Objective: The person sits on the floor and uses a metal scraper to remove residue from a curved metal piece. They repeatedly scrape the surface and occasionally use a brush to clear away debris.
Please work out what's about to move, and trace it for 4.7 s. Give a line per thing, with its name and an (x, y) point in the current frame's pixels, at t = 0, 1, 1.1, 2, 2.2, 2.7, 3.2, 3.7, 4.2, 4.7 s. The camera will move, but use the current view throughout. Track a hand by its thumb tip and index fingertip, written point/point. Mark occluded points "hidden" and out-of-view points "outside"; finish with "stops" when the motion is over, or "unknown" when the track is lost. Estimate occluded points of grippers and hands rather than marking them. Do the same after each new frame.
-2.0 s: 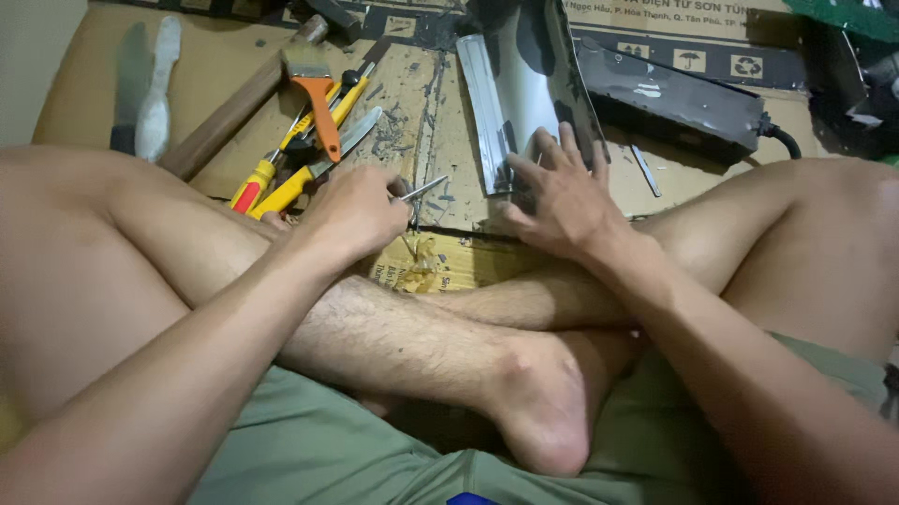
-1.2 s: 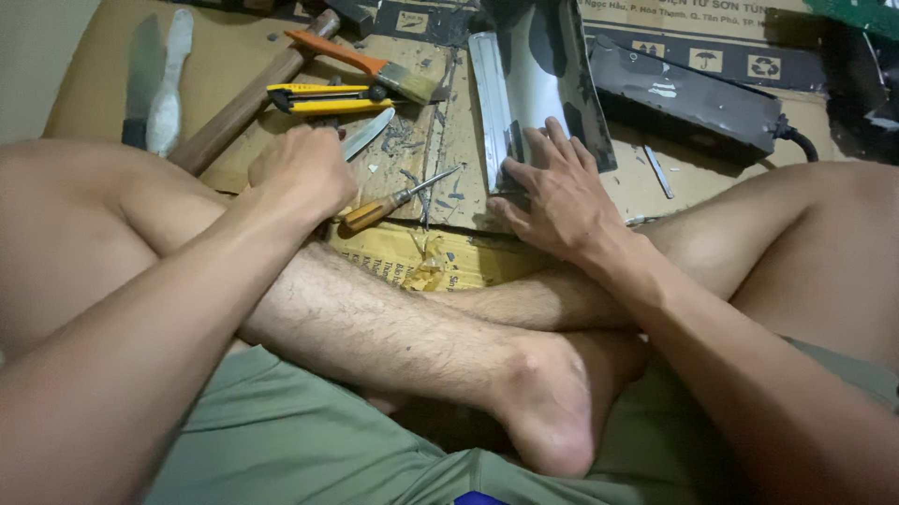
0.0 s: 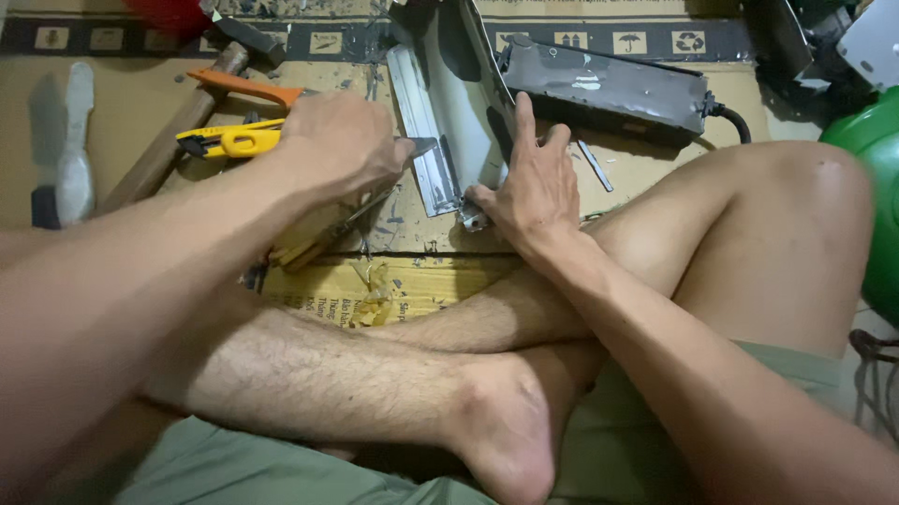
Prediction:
yellow-handled scraper knife: (326, 143) (323, 137) (322, 133) (325, 167) (323, 139) (328, 136) (334, 136) (345, 115) (334, 120) (329, 166)
left hand: (406, 144)/(358, 167) (398, 131)/(382, 149) (422, 132)/(373, 158) (423, 165)/(383, 198) (416, 143)/(371, 164) (414, 157)/(363, 169) (423, 171)/(378, 167) (410, 145)/(389, 153) (414, 143)/(380, 146) (421, 177)/(380, 200)

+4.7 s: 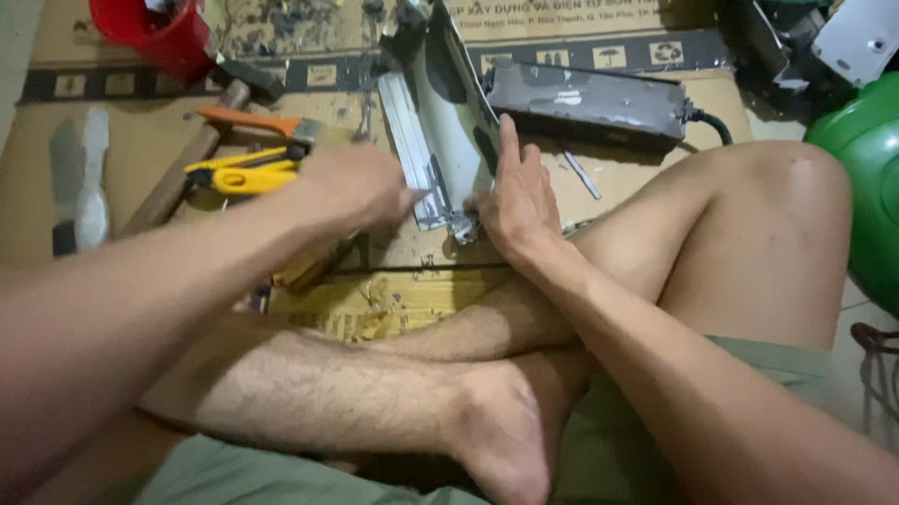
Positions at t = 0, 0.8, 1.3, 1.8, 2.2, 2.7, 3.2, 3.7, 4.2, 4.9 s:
yellow-handled scraper knife: (323, 187) (331, 217) (331, 203) (332, 210) (320, 193) (330, 196) (329, 172) (335, 166) (356, 125) (334, 138)
left hand: (411, 193)/(374, 216) (416, 205)/(397, 219) (420, 196)/(401, 209) (421, 206)/(399, 222) (403, 183)/(384, 201) (414, 197)/(392, 209) (409, 181)/(383, 190) (409, 168)/(383, 176) (405, 163)/(386, 154) (397, 156)/(379, 162)

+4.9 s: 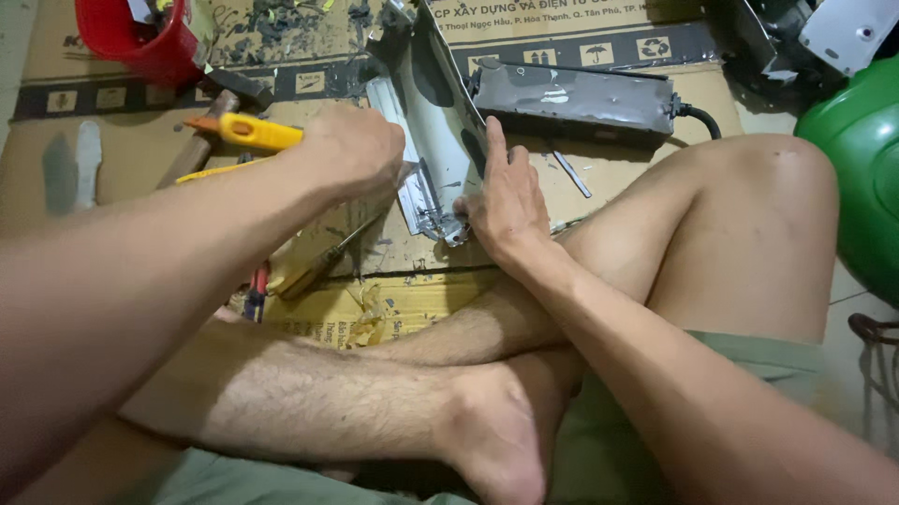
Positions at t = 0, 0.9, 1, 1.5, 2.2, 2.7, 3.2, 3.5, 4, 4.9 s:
yellow-handled scraper knife: (320, 146) (323, 177) (315, 172) (317, 235) (329, 249) (319, 242) (322, 237) (324, 241) (303, 238) (310, 251)
left hand: (384, 161)/(367, 168) (380, 201)/(362, 205) (375, 207)/(356, 206) (406, 234)/(382, 253) (398, 237)/(379, 256) (395, 229)/(374, 252) (399, 222)/(374, 243) (393, 226)/(374, 246) (398, 220)/(354, 245) (396, 235)/(369, 251)

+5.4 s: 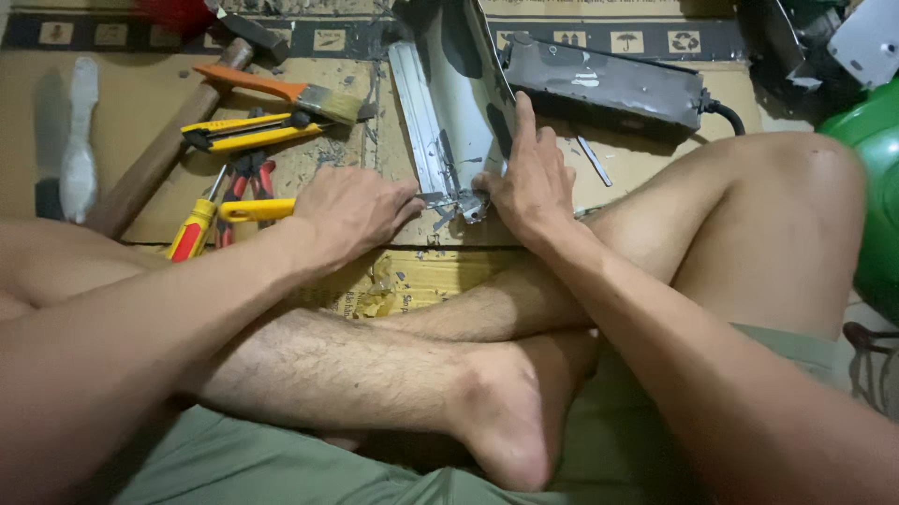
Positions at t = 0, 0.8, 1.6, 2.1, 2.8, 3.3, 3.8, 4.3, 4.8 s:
yellow-handled scraper knife: (332, 203) (343, 215) (338, 207) (331, 219) (331, 183) (334, 193) (280, 196) stops
left hand: (422, 207)/(383, 208) (432, 205)/(408, 228) (434, 204)/(399, 220) (420, 205)/(410, 217) (412, 198)/(382, 197) (420, 204)/(384, 219) (316, 179)/(314, 184) (342, 235)/(339, 213) (333, 239)/(320, 235)
right hand: (482, 179)/(524, 93) (485, 178)/(526, 94) (484, 177)/(528, 90) (479, 180)/(524, 92) (480, 179)/(525, 88) (484, 182)/(527, 94) (436, 214)/(443, 149) (407, 231)/(392, 169) (418, 244)/(402, 197)

